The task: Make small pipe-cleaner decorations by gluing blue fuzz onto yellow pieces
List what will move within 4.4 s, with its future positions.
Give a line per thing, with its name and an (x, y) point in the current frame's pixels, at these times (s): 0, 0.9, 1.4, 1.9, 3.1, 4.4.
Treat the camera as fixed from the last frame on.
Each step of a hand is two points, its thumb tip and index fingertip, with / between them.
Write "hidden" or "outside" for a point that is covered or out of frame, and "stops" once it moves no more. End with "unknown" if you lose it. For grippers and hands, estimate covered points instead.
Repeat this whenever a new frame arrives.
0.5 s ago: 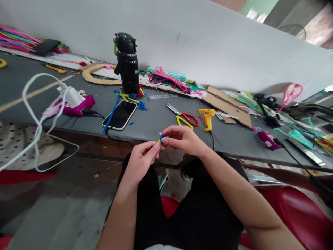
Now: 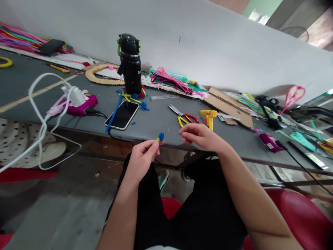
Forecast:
yellow pipe cleaner with blue fuzzy tip: (159, 140) (156, 148) (153, 149) (144, 147) (131, 147) (176, 177)
yellow hot glue gun: (209, 116) (207, 111) (191, 131) hidden (172, 114) (172, 114)
left hand: (159, 143)/(162, 149) (162, 140)/(161, 141) (158, 140)/(159, 144) (148, 138)/(151, 138) (133, 138)/(137, 138) (174, 180)/(172, 185)
right hand: (182, 137)/(180, 137) (201, 120)/(200, 119) (181, 137)/(182, 136) unknown

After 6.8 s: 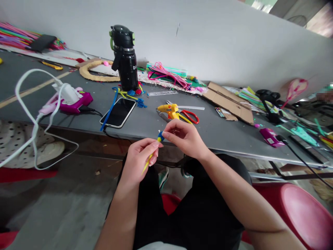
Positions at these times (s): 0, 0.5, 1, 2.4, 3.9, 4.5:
yellow pipe cleaner with blue fuzzy tip: (153, 151) (155, 151) (155, 152) (151, 155) (148, 160) (147, 165)
left hand: (159, 142)/(162, 147) (160, 143)/(162, 148) (160, 144)/(163, 148) (157, 145)/(159, 152) (159, 149)/(156, 159) (160, 148)/(160, 160)
right hand: (163, 135)/(164, 134) (165, 139)/(160, 133) (165, 140)/(161, 136) (168, 148)/(160, 139) (171, 156)/(159, 141) (166, 150)/(160, 144)

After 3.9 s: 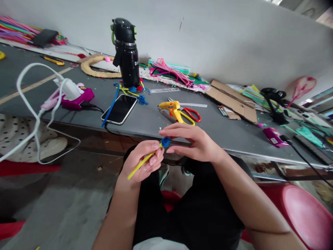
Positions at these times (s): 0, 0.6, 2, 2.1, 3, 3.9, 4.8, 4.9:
yellow pipe cleaner with blue fuzzy tip: (149, 157) (148, 162) (163, 143) (163, 143) (163, 142) (143, 135) (141, 131) (142, 131)
yellow hot glue gun: (172, 108) (172, 108) (172, 108) (172, 108) (172, 108) (171, 105) (169, 127) (170, 127)
left hand: (160, 146)/(157, 156) (161, 145)/(161, 157) (163, 150)/(166, 152) (163, 149)/(166, 151) (163, 146)/(164, 148) (145, 132)/(147, 138) (144, 133)/(144, 139) (144, 133)/(144, 139)
right hand: (172, 154)/(160, 137) (168, 147)/(161, 141) (170, 140)/(160, 133) (170, 141)/(161, 135) (172, 138)/(164, 136) (168, 115)/(168, 115) (170, 138)/(171, 139) (170, 138)/(172, 139)

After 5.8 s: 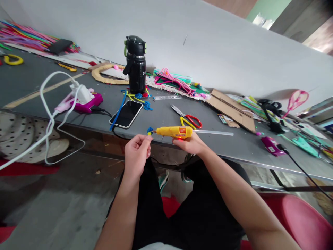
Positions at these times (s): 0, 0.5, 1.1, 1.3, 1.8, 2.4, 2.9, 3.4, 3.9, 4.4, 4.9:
yellow pipe cleaner with blue fuzzy tip: (149, 135) (149, 135) (150, 134) (148, 134) (140, 134) (136, 135) (136, 135) (147, 144) (149, 148) stops
yellow hot glue gun: (176, 132) (175, 135) (180, 119) (174, 110) stops
small blue fuzz piece: hidden hidden hidden hidden hidden (146, 106) (149, 124) (152, 138) (157, 139) stops
left hand: (152, 137)/(151, 142) (151, 136)/(152, 142) (150, 136)/(153, 140) (149, 137)/(151, 139) (140, 137)/(143, 139) (136, 137)/(139, 141) (138, 134)/(141, 134) (151, 135)/(152, 138) (154, 137)/(154, 142) (154, 138)/(155, 144) (156, 138)/(156, 144)
right hand: (175, 142)/(178, 143) (175, 142)/(180, 142) (174, 124)/(177, 124) (169, 114)/(173, 117) (172, 128)/(180, 129) (148, 107)/(148, 108) (150, 122)/(152, 127) (153, 138)/(154, 140) (157, 143)/(154, 138) (158, 139)/(157, 138) (157, 139)/(159, 140)

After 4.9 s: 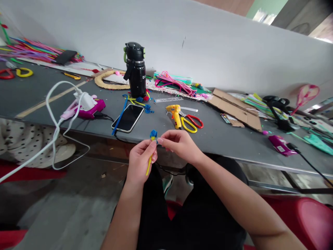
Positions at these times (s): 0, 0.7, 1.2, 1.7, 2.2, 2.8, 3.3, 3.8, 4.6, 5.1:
yellow pipe cleaner with blue fuzzy tip: (151, 153) (152, 153) (153, 155) (154, 155) (155, 156) (154, 157) (152, 158) (153, 159) (152, 160) (145, 154)
small blue fuzz piece: (157, 142) (159, 144) (163, 141) (163, 139) hidden hidden hidden hidden hidden hidden
left hand: (157, 142)/(157, 148) (158, 143)/(157, 149) (160, 144)/(160, 147) (163, 146)/(162, 149) (164, 146)/(163, 150) (163, 147)/(162, 150) (161, 147)/(159, 153) (163, 150)/(160, 156) (162, 150)/(159, 155) (153, 144)/(153, 147)
right hand: (158, 142)/(159, 144) (161, 144)/(162, 143) (166, 139)/(166, 140) (165, 139)/(166, 139) (165, 138)/(166, 138) (167, 137)/(165, 138) (164, 143)/(160, 135) (167, 146)/(161, 140) (167, 147)/(161, 142) (175, 133)/(179, 141)

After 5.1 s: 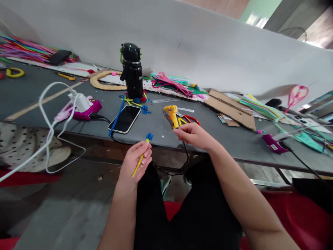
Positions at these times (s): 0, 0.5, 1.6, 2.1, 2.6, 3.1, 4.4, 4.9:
yellow pipe cleaner with blue fuzzy tip: (142, 156) (138, 153) (145, 151) (151, 153) (156, 157) (144, 153) (148, 154) (149, 154)
yellow hot glue gun: (171, 112) (171, 112) (171, 112) (171, 112) (172, 111) (179, 131) (179, 136) (179, 137)
small blue fuzz piece: hidden hidden (155, 140) (155, 143) (164, 147) (151, 144) (156, 145) (157, 145)
left hand: (150, 145)/(150, 148) (142, 141)/(145, 142) (149, 140)/(150, 143) (156, 142)/(156, 147) (163, 146)/(162, 150) (151, 142)/(150, 144) (155, 143)/(154, 145) (156, 142)/(155, 145)
right hand: (172, 134)/(176, 141) (150, 114)/(148, 113) (157, 140)/(154, 139) (159, 144)/(158, 145) (169, 117)/(175, 120) (175, 141)/(176, 142) (177, 146)/(178, 145) (177, 146)/(179, 146)

